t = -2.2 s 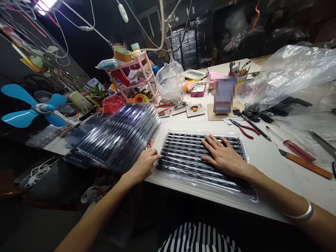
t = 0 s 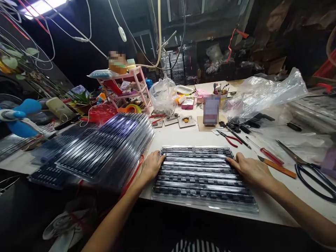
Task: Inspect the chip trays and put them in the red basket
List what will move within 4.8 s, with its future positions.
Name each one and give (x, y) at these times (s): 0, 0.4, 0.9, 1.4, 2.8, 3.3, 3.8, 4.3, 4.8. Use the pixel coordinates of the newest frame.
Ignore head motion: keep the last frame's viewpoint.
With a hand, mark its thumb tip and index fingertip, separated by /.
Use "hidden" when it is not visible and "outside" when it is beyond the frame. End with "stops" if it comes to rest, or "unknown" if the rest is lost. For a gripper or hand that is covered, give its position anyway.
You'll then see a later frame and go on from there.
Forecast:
clear plastic tray of black chips: (201, 175) (197, 175) (193, 174) (193, 174) (199, 177) (199, 177) (201, 181) stops
left hand: (128, 154)/(126, 154) (125, 153)/(127, 148) (123, 146)/(126, 146) (121, 147)/(125, 147) (143, 155)/(142, 146) (151, 157)/(152, 148) (159, 160)/(159, 151) (171, 161)/(159, 152) (166, 160)/(162, 154)
right hand: (193, 158)/(199, 160) (197, 166)/(191, 156) (192, 163)/(188, 153) (192, 164)/(188, 153) (184, 168)/(180, 156) (184, 169)/(181, 156) (173, 160)/(169, 149) (183, 153)/(182, 145) (181, 154)/(179, 144)

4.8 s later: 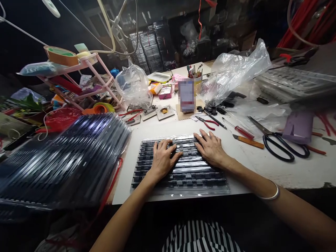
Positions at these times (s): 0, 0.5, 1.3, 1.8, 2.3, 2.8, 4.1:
left hand: (146, 151)/(142, 146) (153, 152)/(140, 143) (138, 153)/(133, 139) (127, 155)/(135, 150) (127, 153)/(133, 153) (131, 159)/(130, 145) (122, 155)/(116, 144)
right hand: (161, 142)/(158, 132) (164, 138)/(161, 130) (146, 162)/(142, 143) (161, 145)/(160, 134) (161, 146)/(159, 135) (158, 146)/(155, 135) (145, 150)/(143, 136)

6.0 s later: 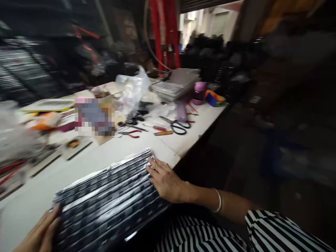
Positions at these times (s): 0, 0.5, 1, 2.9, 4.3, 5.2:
clear plastic tray of black chips: (108, 206) (157, 192) (217, 185) (216, 167) (218, 173) (217, 175)
right hand: (115, 177)/(110, 164) (178, 180)/(171, 169) (191, 152)/(192, 149) (179, 156)/(177, 148) (183, 153)/(181, 146) (184, 155)/(182, 145)

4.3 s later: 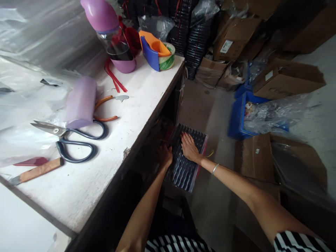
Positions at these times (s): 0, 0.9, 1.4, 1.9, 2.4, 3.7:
left hand: (136, 146)/(131, 144) (143, 138)/(136, 134) (142, 139)/(135, 132) (135, 148)/(130, 143) (135, 149)/(131, 142) (133, 138)/(131, 136)
right hand: (147, 143)/(144, 133) (148, 144)/(145, 132) (144, 145)/(142, 134) (142, 145)/(142, 134) (144, 144)/(143, 134) (143, 154)/(146, 143)

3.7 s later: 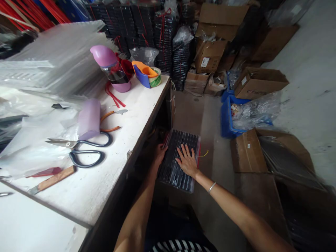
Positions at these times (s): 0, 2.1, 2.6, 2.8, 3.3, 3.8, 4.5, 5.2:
clear plastic tray of black chips: (179, 160) (177, 153) (178, 155) (179, 157) (178, 154) stops
left hand: (130, 143)/(128, 142) (130, 175)/(131, 175) (130, 174)/(123, 167) (141, 171)/(138, 161) (150, 168)/(139, 158) (151, 168)/(140, 158) unknown
right hand: (141, 157)/(142, 147) (139, 134)/(142, 128) (139, 135)/(140, 129) (139, 135)/(140, 129) (154, 135)/(155, 129) unknown

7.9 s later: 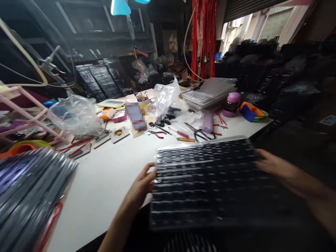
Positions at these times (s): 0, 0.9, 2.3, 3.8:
clear plastic tray of black chips: (210, 183) (132, 163) (141, 163) (141, 170)
left hand: (121, 167)/(123, 163) (64, 194)/(68, 185) (98, 169)/(97, 159) (103, 161)/(98, 155)
right hand: (210, 157)/(202, 152) (137, 154)/(138, 146) (129, 143)/(129, 138) (128, 137)/(127, 140)

